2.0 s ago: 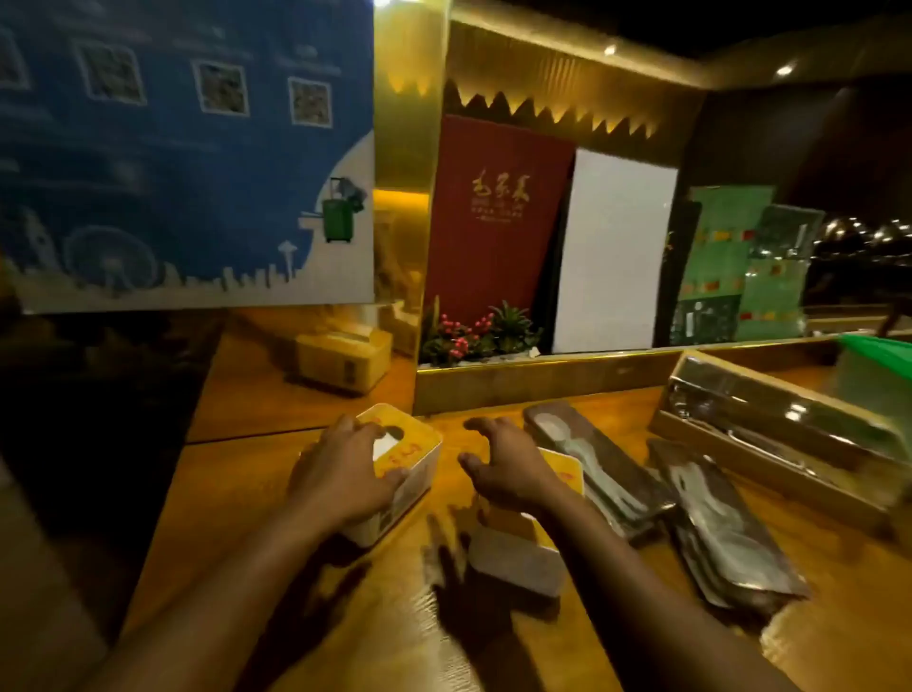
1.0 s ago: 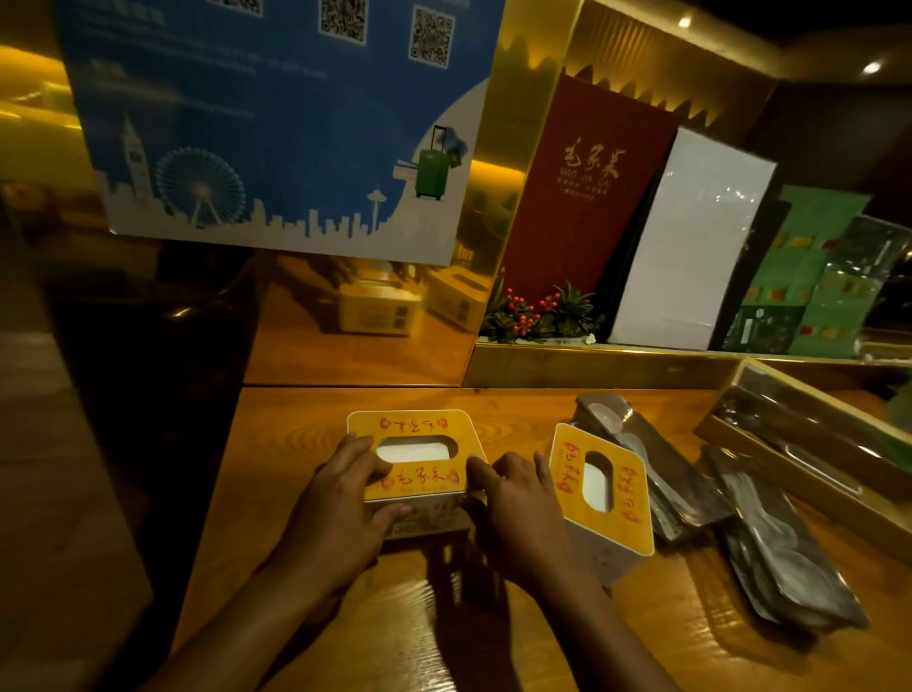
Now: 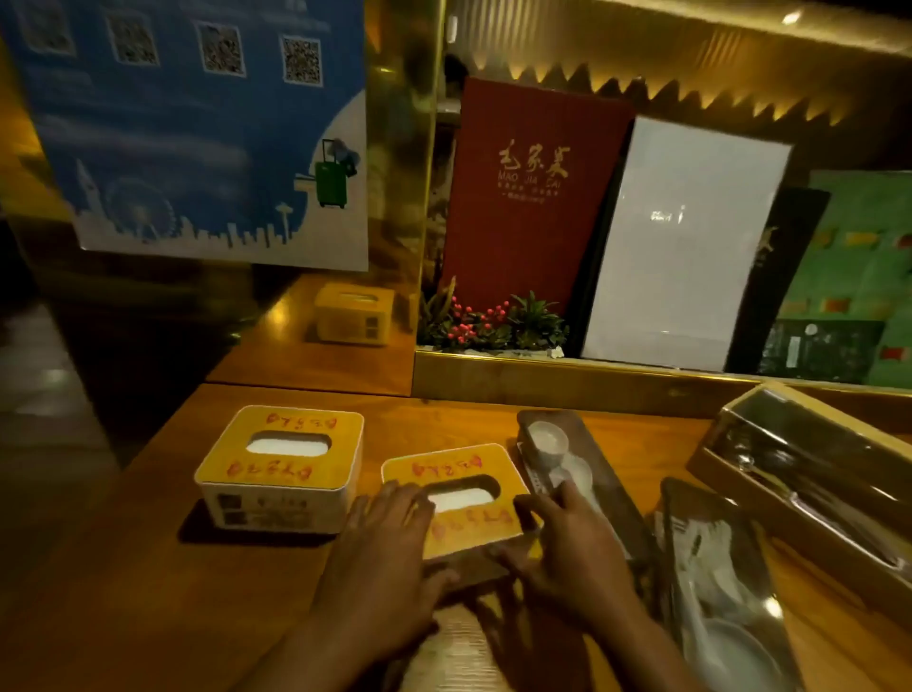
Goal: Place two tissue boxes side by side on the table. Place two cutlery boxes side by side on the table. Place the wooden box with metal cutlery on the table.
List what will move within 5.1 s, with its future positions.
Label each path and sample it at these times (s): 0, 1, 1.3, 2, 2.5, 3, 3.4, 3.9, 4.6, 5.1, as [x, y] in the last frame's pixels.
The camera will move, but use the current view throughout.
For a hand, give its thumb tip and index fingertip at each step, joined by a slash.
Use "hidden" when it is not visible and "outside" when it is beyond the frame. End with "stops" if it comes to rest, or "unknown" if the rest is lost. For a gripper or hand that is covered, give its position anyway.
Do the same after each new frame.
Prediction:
white tissue box with yellow lid: [456, 514] [431, 489] stops
gray cutlery box with white spoons and small cup: [577, 482] [563, 508] [564, 534] [550, 524] stops
gray cutlery box with white spoons and ladle: [724, 596] [724, 596] [724, 596] [742, 583] [731, 562] [728, 560] [713, 560] stops
wooden box with clear lid and metal cutlery: [819, 492] [819, 492] [819, 492] [819, 492] [819, 492] [819, 492] [847, 513] [809, 474] [795, 487] [785, 505]
left hand: [469, 562]/[444, 482] [531, 601]/[536, 522] [574, 675]/[571, 580] outside/[747, 604] [810, 689]/[748, 582] [787, 628]/[745, 588] [799, 456]/[749, 412] [836, 444]/[776, 409] [887, 499]/[850, 487] [900, 536]/[849, 520]
right hand: [493, 547]/[510, 497] [557, 613]/[567, 528] [571, 689]/[571, 586] outside/[769, 592] [783, 663]/[761, 569] [852, 667]/[828, 562] outside outside outside outside

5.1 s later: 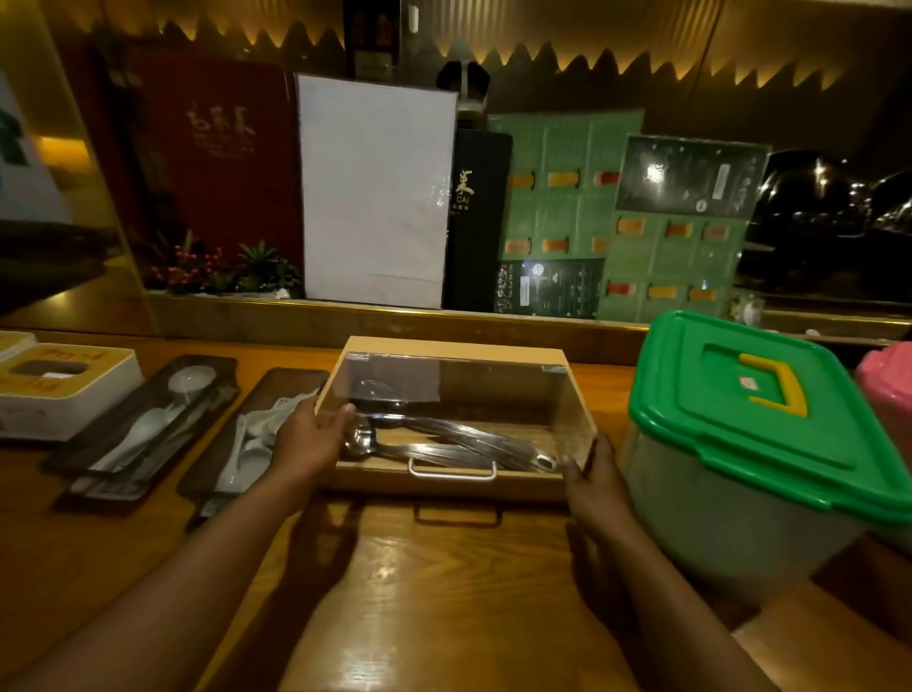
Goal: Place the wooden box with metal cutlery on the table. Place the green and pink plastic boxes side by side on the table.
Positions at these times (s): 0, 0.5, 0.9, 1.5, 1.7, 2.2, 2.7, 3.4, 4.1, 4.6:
wooden box with clear lid and metal cutlery: [453, 419] [419, 417] stops
plastic box with green lid: [755, 442] [755, 442] [717, 438] [720, 412] [731, 413] stops
plastic box with pink lid: [891, 407] [891, 407] [891, 407] [891, 407] [891, 407] outside outside outside [878, 393] [865, 389]
left hand: [351, 401]/[341, 396] [505, 400]/[476, 345] [783, 454]/[706, 379] [798, 430]/[719, 370] [794, 435]/[726, 372] outside outside outside outside/[869, 351] outside/[851, 344]
right hand: [563, 453]/[594, 426] [846, 470]/[854, 445] [887, 492]/[873, 443] [885, 451]/[870, 393] outside outside outside outside outside outside

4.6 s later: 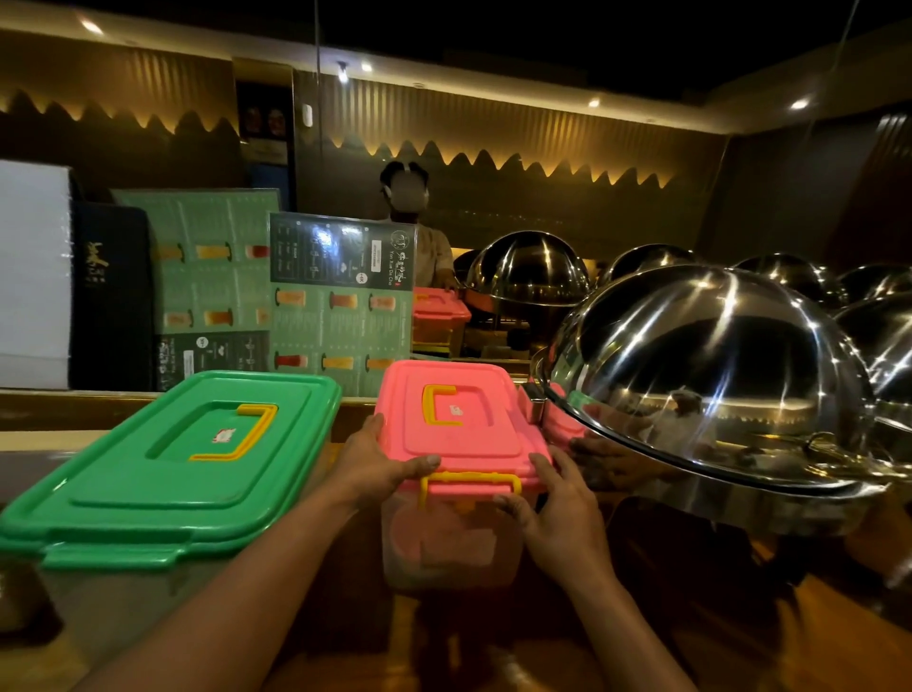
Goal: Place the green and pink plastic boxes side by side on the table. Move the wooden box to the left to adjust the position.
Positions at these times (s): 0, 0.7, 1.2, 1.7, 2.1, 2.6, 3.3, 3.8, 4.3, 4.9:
wooden box with clear lid and metal cutlery: [21, 492] [21, 492] [21, 492] [21, 492] [21, 492] [21, 492] outside outside outside [17, 492]
plastic box with green lid: [182, 502] [201, 503] [225, 496] [283, 480] [287, 473] [294, 468] [301, 459] stops
left hand: [444, 466]/[386, 415] [84, 562]/[124, 438] [89, 568]/[143, 435] [199, 529]/[206, 430] [211, 516]/[211, 420] [195, 521]/[198, 416] outside outside outside outside
right hand: [498, 496]/[534, 454] [164, 550]/[240, 491] [148, 557]/[266, 496] [277, 511]/[337, 459] [278, 498]/[339, 448] [282, 511]/[343, 466] outside outside/[23, 490] [63, 543]/[114, 503] [134, 549]/[167, 505]

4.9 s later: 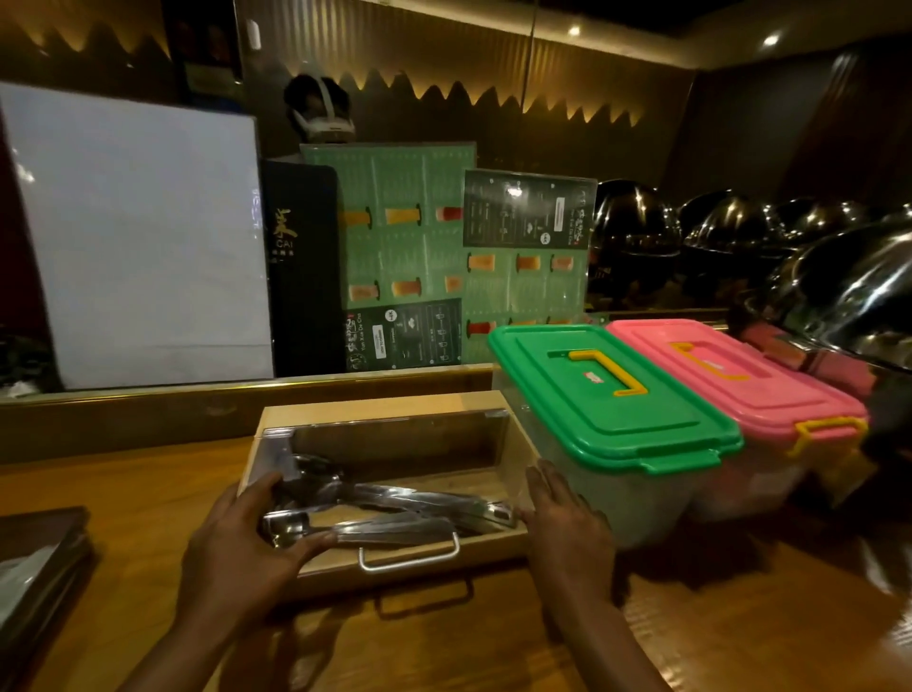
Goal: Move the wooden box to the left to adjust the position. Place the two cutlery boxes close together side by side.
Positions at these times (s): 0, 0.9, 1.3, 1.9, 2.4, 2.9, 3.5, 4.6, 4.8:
gray cutlery box with white spoons and ladle: [28, 588] [28, 588] [28, 588] outside [149, 579] [205, 549] [202, 551] [213, 545] [213, 545]
wooden box with clear lid and metal cutlery: [392, 488] [412, 484] [436, 481] stops
left hand: [336, 540]/[288, 472] [337, 538]/[288, 466] [221, 551]/[176, 481] outside [106, 610]/[82, 528] [154, 574]/[156, 501] [151, 568]/[131, 497] outside outside
right hand: [518, 525]/[530, 481] [524, 507]/[530, 466] [374, 546]/[394, 504] outside [136, 680]/[161, 588] [185, 631]/[212, 549] [139, 661]/[195, 567] outside outside

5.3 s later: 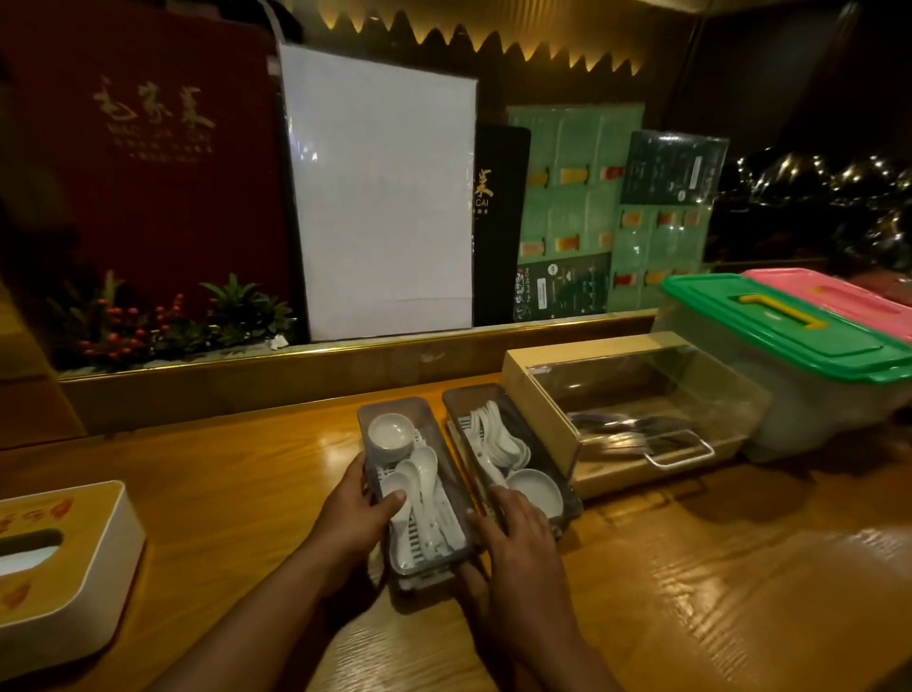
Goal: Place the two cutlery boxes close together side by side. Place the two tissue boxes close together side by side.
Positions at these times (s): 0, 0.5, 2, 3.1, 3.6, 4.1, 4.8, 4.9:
white tissue box with yellow lid: [40, 574] [40, 574] [40, 574] [10, 578] [243, 490] [317, 449] stops
gray cutlery box with white spoons and small cup: [415, 488] [429, 485] [429, 481] [441, 477] stops
left hand: [404, 493]/[383, 445] [417, 485]/[404, 435] [415, 487]/[402, 434] outside [175, 544]/[158, 475] [262, 490]/[250, 428] [259, 490]/[243, 425] [246, 493]/[223, 422]
right hand: [455, 557]/[465, 497] [463, 548]/[477, 490] [466, 574]/[478, 512] [31, 635]/[75, 531] [278, 517]/[294, 460] [350, 470]/[373, 424] [351, 476]/[375, 426] [339, 480]/[369, 427]

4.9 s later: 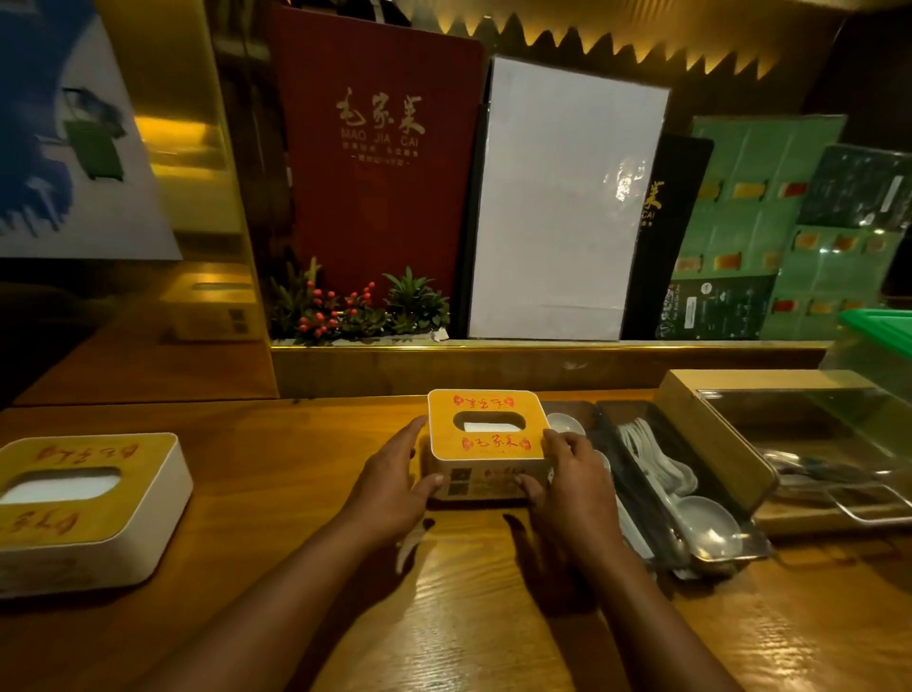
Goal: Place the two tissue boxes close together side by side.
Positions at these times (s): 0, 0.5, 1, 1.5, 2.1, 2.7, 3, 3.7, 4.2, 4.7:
white tissue box with yellow lid: [74, 508] [74, 508] [138, 496] [320, 469] [375, 450] stops
left hand: [440, 474]/[422, 405] [225, 470]/[224, 429] [63, 513]/[13, 451] [255, 548]/[205, 466] [311, 511]/[290, 450] [315, 502]/[293, 444] [315, 499]/[292, 444] [316, 498]/[292, 445] [315, 501]/[289, 449] [322, 502]/[291, 446]
right hand: [519, 476]/[547, 429] [216, 529]/[232, 480] [137, 550]/[165, 500] [330, 513]/[355, 458] [395, 488]/[417, 447] [393, 475]/[417, 437] [393, 473]/[419, 435] [393, 473]/[419, 435] [395, 474]/[418, 438] [395, 481]/[420, 436]

